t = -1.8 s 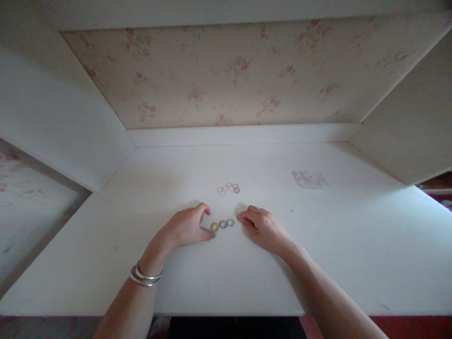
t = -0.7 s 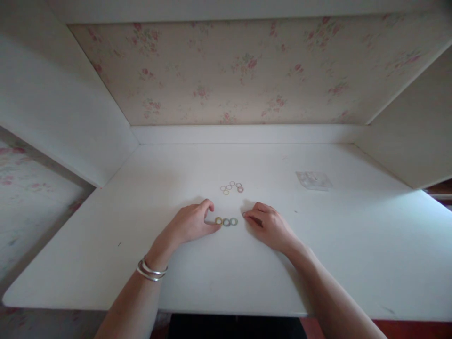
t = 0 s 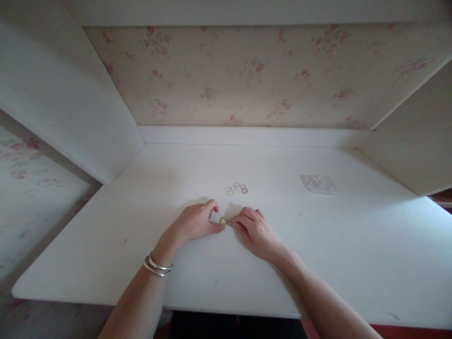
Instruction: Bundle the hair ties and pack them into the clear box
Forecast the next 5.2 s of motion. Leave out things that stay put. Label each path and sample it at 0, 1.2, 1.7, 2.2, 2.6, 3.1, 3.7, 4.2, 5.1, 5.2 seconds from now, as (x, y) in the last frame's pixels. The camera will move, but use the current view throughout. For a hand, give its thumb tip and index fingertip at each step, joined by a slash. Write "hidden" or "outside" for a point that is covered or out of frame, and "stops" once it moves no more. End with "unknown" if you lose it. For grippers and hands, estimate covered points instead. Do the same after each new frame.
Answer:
yellow hair tie: (230, 192) (230, 192) (221, 218) (224, 221) (225, 222) (224, 222) (223, 221) hidden hidden hidden
peach hair tie: (227, 188) (227, 188) (227, 188) (227, 188) (227, 188) (227, 188) (227, 188) (227, 190) (246, 222) (246, 221)
left hand: (223, 227)/(216, 213) (231, 199)/(232, 200) (221, 213)/(221, 217) (222, 220)/(223, 223) (223, 223)/(225, 225) (223, 224)/(224, 225) (215, 210)/(216, 211) stops
right hand: (238, 223)/(233, 225) (258, 202)/(253, 204) (256, 204)/(251, 206) (256, 206)/(250, 207) (255, 206)/(249, 207) (255, 207)/(249, 207) (256, 206)/(251, 208) (229, 195)/(228, 190) (251, 223)/(247, 224) (250, 224)/(247, 225)

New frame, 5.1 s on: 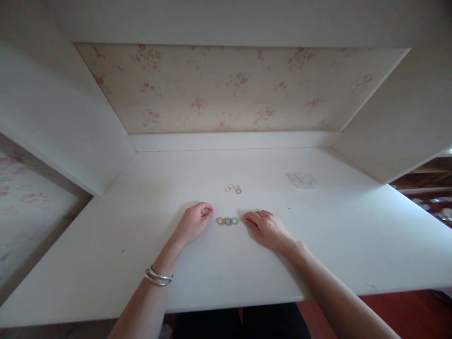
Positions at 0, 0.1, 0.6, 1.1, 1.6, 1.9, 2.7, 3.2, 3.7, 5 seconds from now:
pale pink hair tie: (227, 189) (227, 189) (227, 189) (228, 188) (237, 202) (245, 219) (244, 221) (244, 221) (244, 221) hidden
light peach hair tie: (230, 186) (230, 186) (230, 186) (230, 186) (230, 186) (230, 186) (230, 186) (230, 186) (230, 186) (243, 215)
left hand: (213, 210)/(213, 213) (213, 210)/(213, 213) (216, 207)/(215, 209) (229, 191)/(229, 192) (237, 203)/(237, 207) (245, 218)/(245, 223) (245, 220)/(245, 225) (218, 202)/(217, 203) (212, 205)/(210, 208) (212, 205)/(213, 207)
right hand: (247, 220)/(244, 222) (247, 221)/(243, 222) (269, 197)/(265, 199) (267, 195)/(261, 197) (266, 195)/(261, 198) (265, 196)/(261, 199) (265, 197)/(260, 199) (264, 197)/(260, 200) (253, 204)/(251, 205) (246, 212)/(243, 213)

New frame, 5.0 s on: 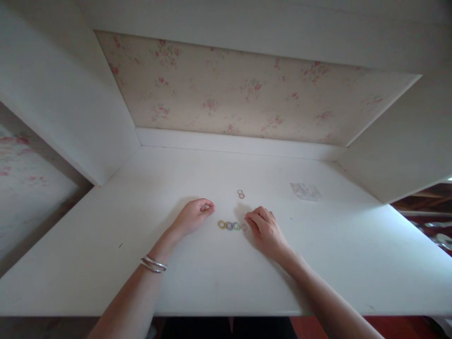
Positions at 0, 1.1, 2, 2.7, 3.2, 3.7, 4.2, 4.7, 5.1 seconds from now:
pink hair tie: hidden (244, 194) (245, 196) (249, 209) (249, 224) stops
left hand: (216, 207)/(215, 209) (222, 203)/(221, 205) (246, 196)/(242, 196) (248, 208)/(245, 213) (249, 224)/(245, 227) (249, 222)/(245, 225) (246, 223)/(245, 227) (247, 222)/(244, 224) (249, 223)/(242, 221)
right hand: (249, 217)/(245, 218) (269, 206)/(265, 207) stops

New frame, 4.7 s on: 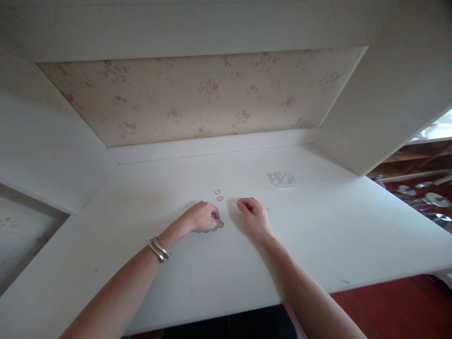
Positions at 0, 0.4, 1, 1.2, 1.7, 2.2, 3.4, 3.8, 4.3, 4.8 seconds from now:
coral pink hair tie: (220, 198) (220, 198) (220, 198) (220, 198) (220, 198) (220, 198) (220, 198) (220, 199) (225, 200) (223, 226)
left hand: (220, 223)/(219, 225) (223, 224)/(218, 223) (223, 225)/(218, 228) (224, 226)/(217, 228) (224, 227)/(219, 228) (201, 204)/(201, 209) (176, 207)/(177, 211) stops
right hand: (241, 203)/(237, 205) (240, 203)/(236, 206) (241, 204)/(236, 206) (240, 204)/(236, 206) (240, 205)/(235, 207) (225, 226)/(224, 218) (226, 204)/(222, 199) (222, 201)/(221, 203) (225, 201)/(224, 203) (226, 229)/(222, 228)

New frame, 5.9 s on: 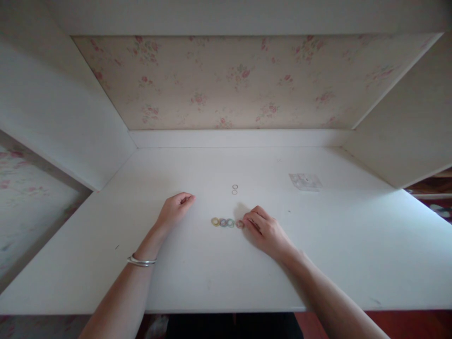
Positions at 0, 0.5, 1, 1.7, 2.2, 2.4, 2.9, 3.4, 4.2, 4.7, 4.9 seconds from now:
pale pink hair tie: (234, 192) (234, 193) (235, 195) (238, 223) (238, 225) (239, 224) (239, 224) (239, 224) hidden hidden hidden
dusty pink hair tie: (235, 186) (235, 186) (235, 186) (235, 186) (235, 186) (235, 186) (235, 186) (233, 188) (240, 218) (241, 222) (240, 224)
left hand: (195, 197)/(194, 201) (193, 196)/(193, 199) (194, 197)/(195, 200) (194, 197)/(194, 201) (194, 197)/(195, 201) (194, 197)/(194, 201) (227, 196)/(227, 198) (235, 188)/(235, 191) (241, 216)/(240, 219) (236, 219)/(242, 225) (235, 219)/(241, 224)
right hand: (248, 221)/(243, 225) (238, 195)/(235, 193) (239, 199)/(237, 200) (245, 225)/(239, 226) (246, 224)/(241, 227) (247, 224)/(242, 226) (263, 201)/(260, 203) (263, 202)/(258, 204) stops

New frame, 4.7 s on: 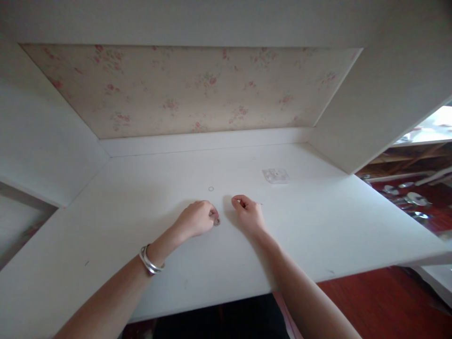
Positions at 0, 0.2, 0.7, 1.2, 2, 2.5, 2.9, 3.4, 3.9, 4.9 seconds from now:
pale green hair tie: (211, 188) (211, 188) (211, 188) (211, 188) (212, 192) (204, 221) (202, 223) (208, 222) stops
left hand: (211, 217)/(217, 223) (210, 218)/(217, 222) (212, 216)/(215, 221) (173, 206)/(174, 208) (176, 208)/(180, 209) stops
right hand: (235, 201)/(231, 202) (235, 201)/(231, 203) (234, 201)/(231, 203) (233, 203)/(230, 205) (213, 192)/(213, 197) (206, 221)/(203, 226) (201, 224)/(200, 229) (245, 204)/(245, 207) (242, 209)/(241, 212) (240, 212)/(240, 215)

